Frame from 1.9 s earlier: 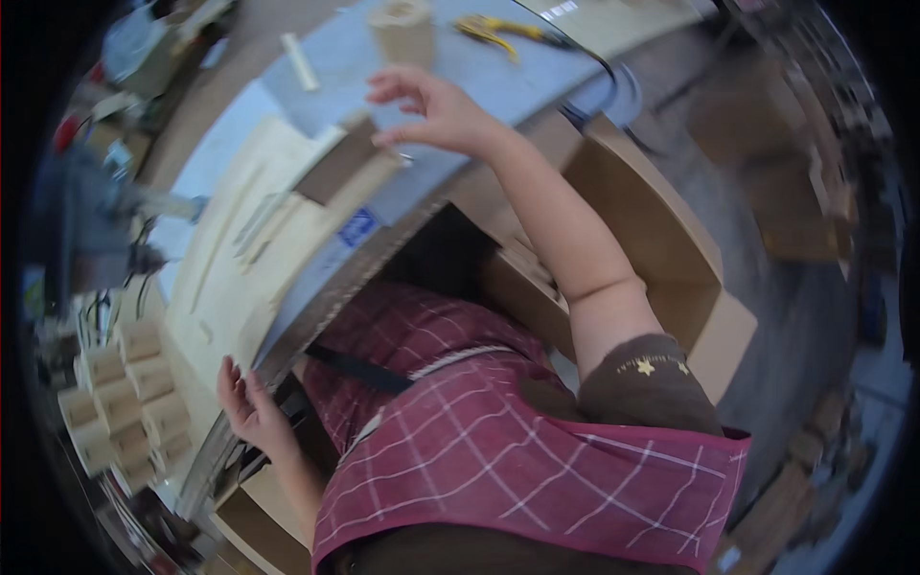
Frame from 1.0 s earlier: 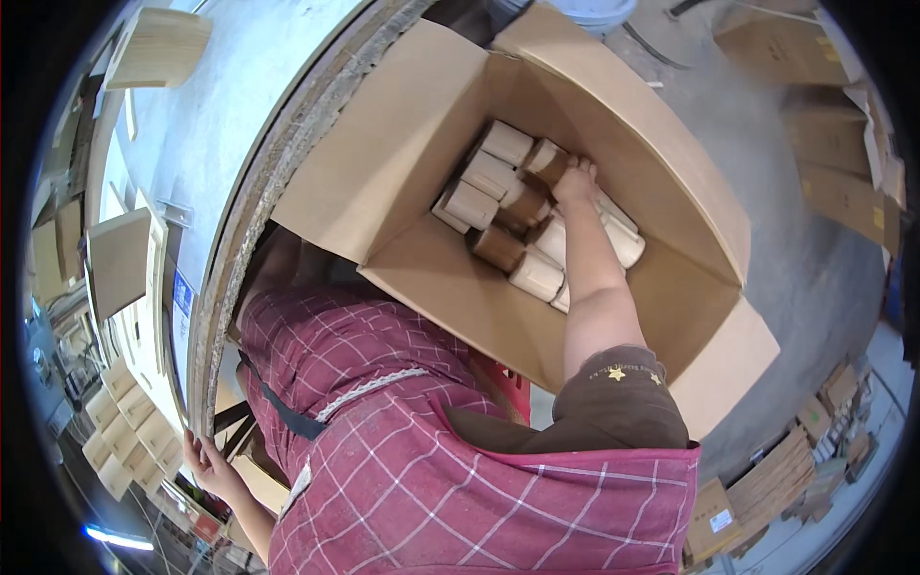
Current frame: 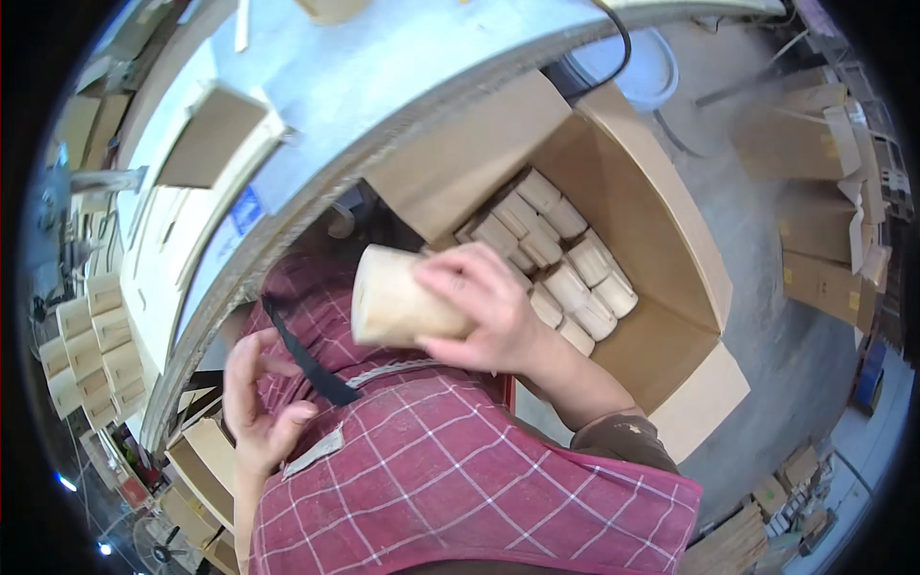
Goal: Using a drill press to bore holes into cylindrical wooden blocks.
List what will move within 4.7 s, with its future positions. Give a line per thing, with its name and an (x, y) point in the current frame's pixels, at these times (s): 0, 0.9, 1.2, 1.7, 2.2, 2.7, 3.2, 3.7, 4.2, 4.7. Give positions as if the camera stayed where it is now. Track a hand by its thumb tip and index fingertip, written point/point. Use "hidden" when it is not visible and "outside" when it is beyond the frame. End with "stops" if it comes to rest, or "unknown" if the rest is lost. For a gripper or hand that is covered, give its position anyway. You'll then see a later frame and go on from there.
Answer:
grooved wooden cylinder block: (410, 299) (218, 310) (208, 262) (213, 236) (193, 225) (172, 208) (172, 210) (175, 213) (177, 205) (179, 205)
wooden jig with slotted metal plate: (206, 148) (206, 148) (281, 115) (254, 150) (202, 180) (167, 182) (163, 187) (170, 184) stops
left hand: (319, 416)/(251, 332) (180, 382)/(146, 350) (168, 335)/(141, 308) (167, 308)/(143, 275) (171, 296)/(136, 281) (154, 274)/(125, 271) (155, 276)/(124, 269) (156, 279)/(130, 270) (158, 272)/(131, 262) (160, 270)/(131, 265)
right hand: (430, 335)/(422, 267) (169, 189)/(116, 129) (291, 104)/(285, 55) (265, 133)/(250, 91) (202, 177)/(175, 136) (183, 177)/(158, 111) (173, 195)/(157, 106) unknown

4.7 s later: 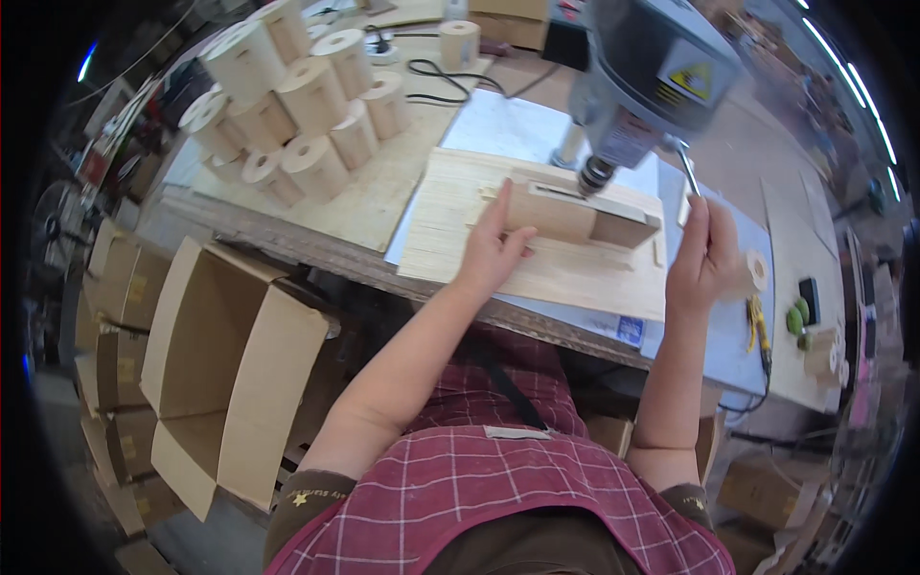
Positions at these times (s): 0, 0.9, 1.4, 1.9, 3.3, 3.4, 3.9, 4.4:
grooved wooden cylinder block: (551, 210) (541, 207) (574, 215) (572, 214) (555, 224) (524, 231) (464, 232) (513, 232)
wooden jig with slotted metal plate: (614, 227) (605, 223) (634, 231) (623, 226) (619, 240) (615, 249) stops
drill press feed lever: (689, 172) (699, 132) (703, 149) (668, 179) hidden hidden hidden hidden
left hand: (529, 231)/(503, 181) (524, 228)/(498, 178) (554, 235)/(532, 186) (553, 235)/(529, 185) (524, 247)/(509, 184) (496, 261)/(479, 195) (441, 203)/(420, 190) (499, 199)/(487, 208)
right hand: (696, 206)/(688, 209) (723, 97)/(724, 115) (723, 131)/(722, 150) (656, 215)/(655, 215) (635, 250)/(643, 230) (640, 258)/(647, 238) (638, 267)/(645, 248) (636, 265)/(643, 244)

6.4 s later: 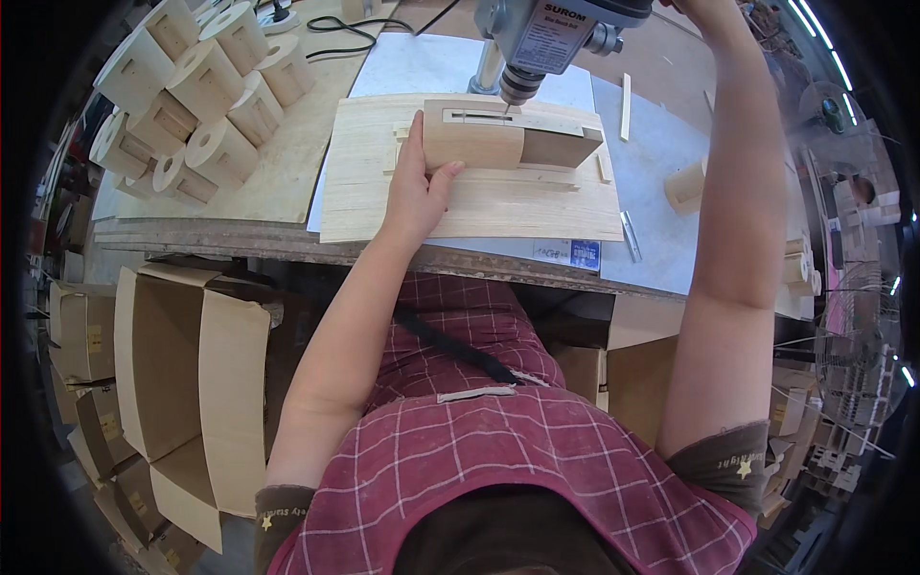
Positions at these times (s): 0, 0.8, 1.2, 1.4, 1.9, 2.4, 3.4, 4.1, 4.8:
grooved wooden cylinder block: (473, 138) (476, 138) (479, 138) (475, 137) (506, 140) (509, 140) (513, 142) (450, 169) (397, 188)
wooden jig with slotted metal plate: (548, 147) (550, 146) (549, 148) (550, 147) (576, 150) (572, 150) (583, 155) (553, 180) (538, 195)
drill press feed lever: hidden (619, 81) (614, 87) (634, 59) (637, 42) (619, 85) hidden hidden hidden
left hand: (459, 166)/(420, 117) (459, 165)/(420, 117) (462, 166)/(422, 116) (459, 169)/(420, 119) (484, 166)/(452, 114) (488, 165)/(452, 116) (491, 167)/(455, 117) (419, 204)/(393, 139) (369, 159)/(368, 167)
right hand: outside (614, 118)/(610, 120) (598, 126)/(596, 126) (658, 70)/(654, 80) (678, 15)/(665, 38) (608, 122)/(606, 128) outside (586, 188)/(592, 166) (569, 201)/(574, 180)

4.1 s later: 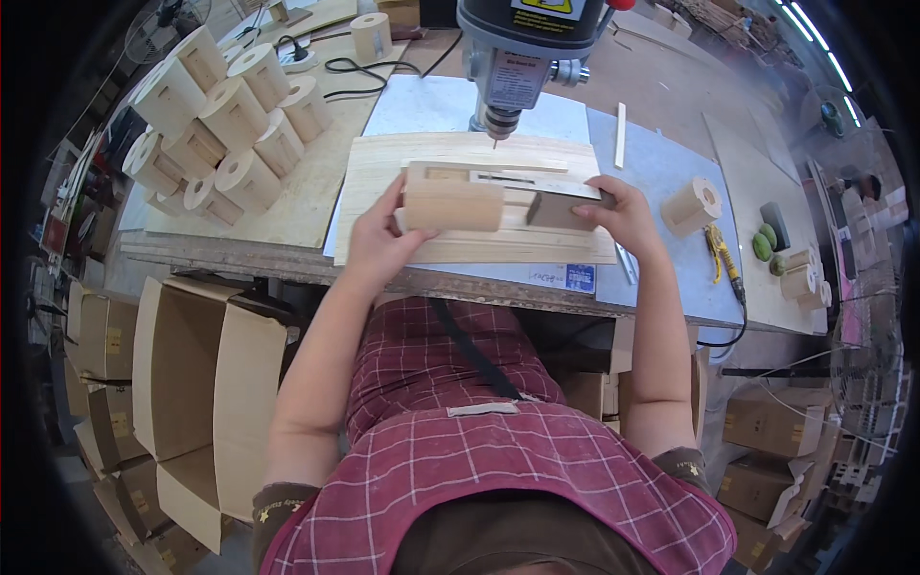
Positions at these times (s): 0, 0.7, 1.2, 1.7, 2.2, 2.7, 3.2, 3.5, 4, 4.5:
grooved wooden cylinder block: (453, 200) (405, 217) (480, 216) (490, 185) (480, 169) (476, 170) stops
wooden jig with slotted metal plate: (549, 208) (535, 223) (551, 226) (561, 193) (546, 175) (542, 177) stops
drill press feed lever: hidden hidden hidden hidden hidden hidden hidden (616, 46) (597, 97) (584, 114)
left hand: (425, 232)/(401, 174) (379, 191)/(380, 198) (449, 208)/(444, 184) (482, 210)/(440, 164) (474, 197)/(430, 156) (467, 197)/(425, 158) stops
right hand: (580, 214)/(585, 193) (563, 227)/(568, 208) (556, 229)/(597, 198) (560, 202)/(597, 186) (551, 182)/(583, 175) (621, 111)/(629, 93) outside outside/(634, 16) (618, 116)/(607, 131) (574, 155)/(571, 153)

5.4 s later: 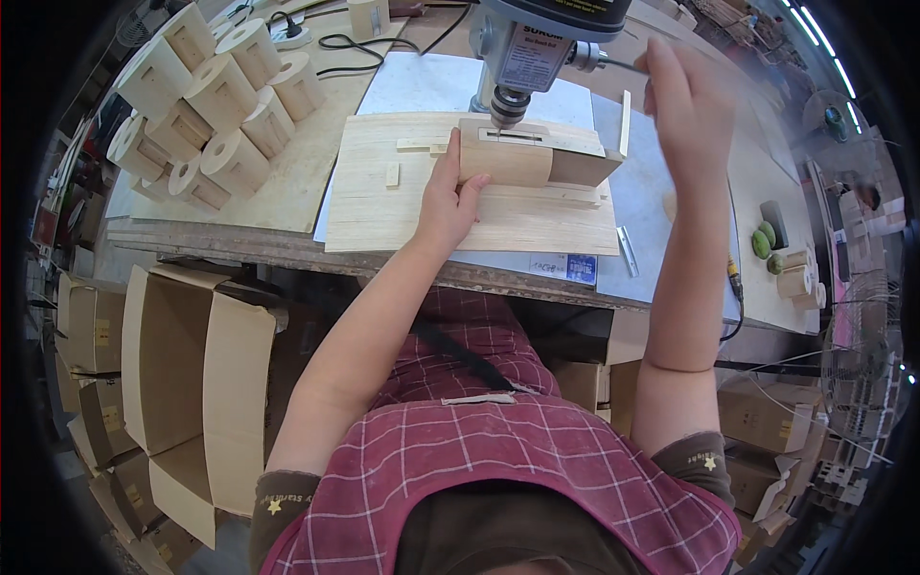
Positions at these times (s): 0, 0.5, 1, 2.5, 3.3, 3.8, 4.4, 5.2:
grooved wooden cylinder block: (505, 155) (502, 158) (502, 158) (354, 212) (326, 296) (340, 266) (127, 124) (155, 89)
wooden jig with slotted metal plate: (574, 167) (566, 165) (564, 167) (548, 210) (527, 219) stops
drill press feed lever: (624, 66) (602, 98) (600, 101) hidden hidden hidden hidden hidden
left hand: (484, 179)/(453, 132) (484, 179)/(455, 134) (484, 178)/(454, 133) (294, 214)/(302, 203) (273, 261)/(301, 232) (250, 266)/(261, 226) unknown
right hand: (646, 48)/(644, 71) (592, 140)/(590, 142) (594, 138)/(594, 137) (582, 213)/(585, 191) (573, 221)/(574, 197) (582, 223)/(580, 200) (586, 229)/(585, 205) (595, 219)/(597, 198)

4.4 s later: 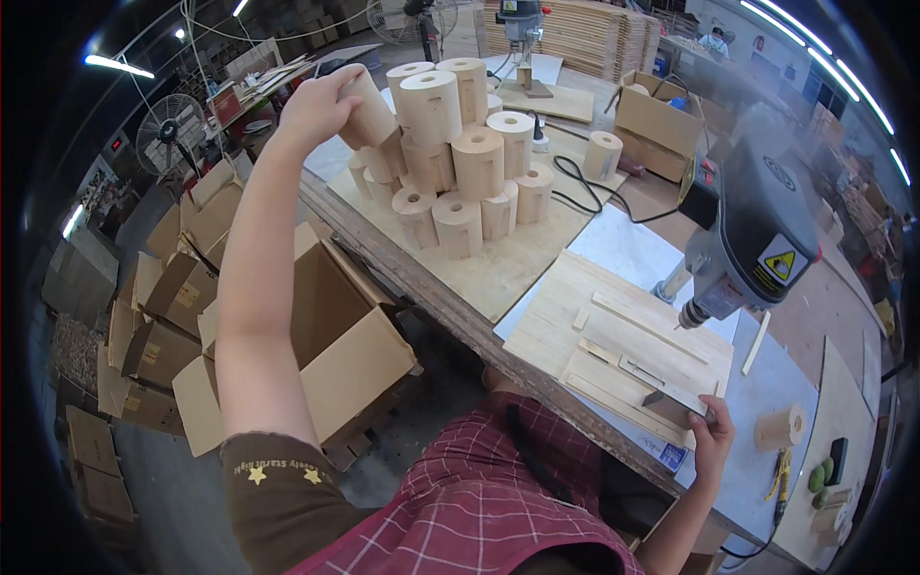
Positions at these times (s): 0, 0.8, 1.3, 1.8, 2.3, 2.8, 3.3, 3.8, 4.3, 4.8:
grooved wooden cylinder block: (362, 108) (395, 95) (399, 90) (399, 90) (399, 90) hidden hidden hidden hidden hidden
wooden jig with slotted metal plate: (661, 402) (658, 403) (689, 421) (708, 421) (720, 415) stops
pale grooved wooden cylinder block: hidden hidden hidden hidden hidden outside (575, 574) (611, 571) (661, 504) (579, 394)
left hand: (358, 100)/(365, 68) (394, 102)/(385, 76) (409, 139)/(394, 115) (483, 266)/(479, 231) (509, 330)/(511, 297) (545, 363)/(548, 339) (525, 373)/(533, 345) (551, 400)/(563, 374) (599, 523)/(643, 467) (569, 412)/(563, 348)
right hand: (690, 424)/(699, 404) (700, 418)/(709, 401) (725, 436)/(734, 419) (741, 434)/(750, 418) (747, 469)/(768, 451) outside (564, 567)/(572, 562) (602, 572)/(608, 572) (656, 520)/(670, 501) (726, 422)/(758, 407)

